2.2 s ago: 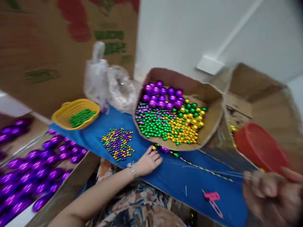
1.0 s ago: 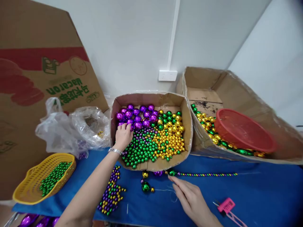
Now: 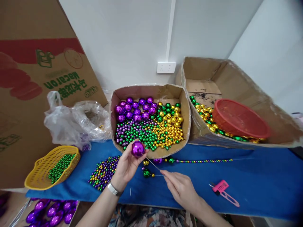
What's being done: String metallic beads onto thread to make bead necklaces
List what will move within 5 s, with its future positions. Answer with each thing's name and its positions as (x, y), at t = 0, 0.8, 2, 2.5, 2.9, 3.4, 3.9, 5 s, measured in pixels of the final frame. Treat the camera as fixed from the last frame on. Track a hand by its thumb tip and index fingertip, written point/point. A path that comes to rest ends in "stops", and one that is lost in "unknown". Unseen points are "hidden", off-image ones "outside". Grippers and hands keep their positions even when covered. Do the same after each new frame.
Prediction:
long beading needle with thread: (154, 165) (157, 164) (158, 170) (161, 171) (163, 173) (164, 158) (165, 156) (163, 167)
large purple bead: (138, 149) (138, 155) (148, 163) (152, 164) (155, 167) (171, 166) (173, 165) (167, 173)
small gold bead: hidden hidden hidden hidden hidden hidden (159, 145) (163, 166)
left hand: (132, 144)/(138, 141) (142, 161)/(139, 146) (152, 171)/(147, 153) (158, 173)/(152, 155) (161, 175)/(155, 156) (164, 147)/(164, 146) (158, 143)/(159, 142) (162, 164)/(161, 163)
right hand: (168, 178)/(160, 172) (171, 175)/(163, 168) (169, 177)/(162, 173) (170, 177)/(163, 175) (169, 178)/(163, 175) (180, 175)/(174, 176) (183, 176)/(176, 173) (174, 179)/(171, 179)

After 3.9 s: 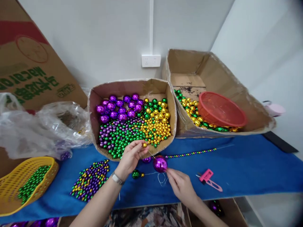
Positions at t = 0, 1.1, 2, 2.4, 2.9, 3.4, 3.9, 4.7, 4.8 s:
long beading needle with thread: (152, 155) (151, 166) (202, 155) (278, 128) (239, 130) (175, 149) (172, 154) (172, 153) (168, 153)
large purple bead: (160, 164) (156, 171) hidden hidden hidden (134, 174) stops
small gold bead: (145, 145) (149, 167) hidden hidden hidden (145, 180) stops
medium gold bead: hidden hidden hidden hidden hidden hidden hidden (158, 120) (153, 128)
left hand: (143, 143)/(145, 142) (148, 165)/(148, 163) (170, 185)/(173, 180) (158, 179)/(163, 174) (150, 182)/(148, 176) (127, 133)/(128, 132) (145, 123)/(146, 121) (159, 118)/(159, 116) (151, 125)/(154, 123)
right hand: (170, 174)/(164, 172) (163, 177)/(161, 176) (193, 170)/(185, 168) (251, 152)/(242, 150) (228, 146)/(220, 144) (179, 162)/(173, 160) (178, 165)/(172, 163) (179, 167)/(170, 161) (177, 165)/(170, 160)

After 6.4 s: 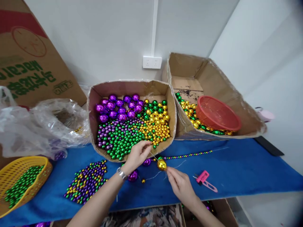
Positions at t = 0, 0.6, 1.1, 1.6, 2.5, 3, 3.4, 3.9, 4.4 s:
long beading needle with thread: (155, 157) (158, 159) (151, 162) (148, 156) (150, 160) (155, 154) (163, 155) (163, 153) (162, 152)
medium gold bead: (161, 165) (164, 165) (156, 168) (156, 165) (154, 165) (163, 163) (168, 163) (167, 161) (166, 161)
small light purple bead: hidden hidden (117, 131) (140, 147) (150, 160) (159, 158) (166, 158) (164, 156) (164, 155)
medium green bead: hidden hidden hidden hidden hidden hidden hidden (148, 116) (150, 125)
left hand: (150, 147)/(152, 144) (139, 143)/(142, 142) (119, 133)/(121, 131) (139, 145)/(140, 143) (145, 153)/(148, 144) (153, 131)/(154, 129) (152, 119)/(152, 118) (148, 118)/(148, 114) (151, 127)/(152, 122)
right hand: (169, 173)/(163, 171) (172, 174)/(166, 171) (165, 175)/(158, 173) (165, 173)/(159, 171) (164, 172)/(159, 172) (170, 170)/(165, 170) (174, 169)/(169, 170) (173, 170)/(167, 170) (172, 170)/(166, 168)

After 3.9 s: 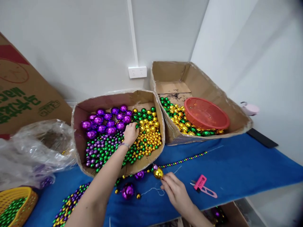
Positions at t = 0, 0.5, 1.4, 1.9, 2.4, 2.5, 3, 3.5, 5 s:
long beading needle with thread: (153, 165) (152, 164) (145, 164) (143, 167) (144, 171) (144, 171) (145, 174) (146, 174) (156, 170)
medium gold bead: (158, 173) (158, 174) (153, 175) (152, 177) (151, 178) (152, 178) (153, 182) (154, 182) (160, 178)
small light purple bead: (155, 168) (154, 167) (149, 169) (148, 171) (146, 173) (146, 173) (148, 177) (149, 177) (157, 171)
medium green bead: (137, 127) (140, 135) (133, 155) (132, 158) (138, 167) (138, 167) (138, 169) (137, 169) (152, 165)
left hand: (138, 129)/(138, 124) (142, 138)/(142, 133) (132, 154)/(136, 147) (130, 156)/(133, 151) (139, 169)/(140, 159) (139, 169)/(140, 159) (139, 170)/(138, 162) (139, 172)/(139, 163) (136, 144)/(137, 144)
right hand: (165, 183)/(159, 183) (163, 183)/(158, 182) (161, 183)/(156, 182) (160, 185)/(156, 184) (158, 185)/(155, 185) (159, 184)/(155, 184) (161, 188)/(159, 179) (161, 188)/(159, 180) (164, 185)/(165, 176)

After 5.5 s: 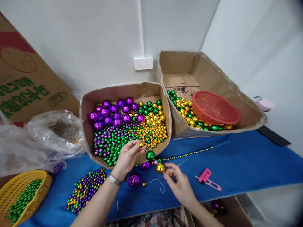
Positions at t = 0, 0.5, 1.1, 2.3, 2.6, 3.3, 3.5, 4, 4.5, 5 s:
long beading needle with thread: (154, 160) (153, 162) (156, 168) (271, 129) (267, 133) (179, 140) (182, 136) (181, 126) (180, 140) (171, 152)
medium gold bead: (160, 168) (160, 170) (162, 179) hidden hidden hidden hidden hidden (136, 175) (136, 175)
small light purple bead: (156, 163) (155, 164) (159, 176) hidden hidden hidden hidden hidden hidden (139, 183)
medium green bead: (151, 156) (149, 158) (157, 172) hidden hidden (145, 186) stops
small gold bead: (141, 144) (142, 149) (155, 166) hidden hidden (153, 185) stops
large purple bead: hidden hidden hidden hidden hidden hidden hidden hidden (122, 120) (116, 122)
left hand: (140, 143)/(141, 142) (141, 149)/(141, 147) (156, 166)/(155, 165) (165, 183)/(164, 181) (156, 181)/(157, 177) (151, 165)/(154, 164) (159, 158)/(162, 155) (170, 158)/(175, 162) (161, 182)/(157, 185) (124, 124)/(118, 117)
right hand: (166, 174)/(166, 167) (166, 176)/(164, 170) (169, 185)/(162, 173) (252, 149)/(243, 148) (258, 143)/(248, 142) (182, 160)/(176, 159) (181, 153)/(175, 153) (181, 141)/(176, 141) (178, 154)/(173, 153) (175, 165)/(170, 165)

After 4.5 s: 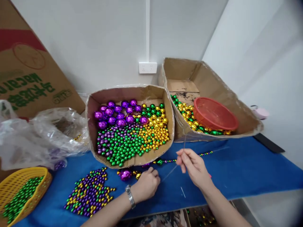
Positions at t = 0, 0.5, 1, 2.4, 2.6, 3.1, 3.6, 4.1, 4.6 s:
long beading needle with thread: (185, 142) (174, 154) (160, 166) (153, 171) (155, 174) (154, 162) (155, 158) (151, 159) (155, 166)
large purple bead: (130, 120) (122, 122) (127, 138) (140, 165) (144, 169) (162, 169) (165, 167) (162, 166) (161, 173)
small green bead: hidden hidden hidden hidden hidden hidden (149, 147) (146, 152) (156, 167)
left hand: (163, 184)/(159, 187) (129, 124)/(123, 117) (126, 134)/(128, 129) (144, 169)/(141, 156) (148, 174)/(146, 159) (144, 151)/(145, 148) (150, 148)/(151, 148) (145, 151)/(147, 149) (153, 166)/(154, 164)
right hand: (183, 155)/(178, 154) (179, 166)/(173, 166) (168, 176)/(163, 174) (164, 177)/(158, 175) (162, 178)/(157, 177) (172, 176)/(167, 178) (174, 175)/(170, 176) (172, 175)/(167, 176) (168, 177)/(165, 175)

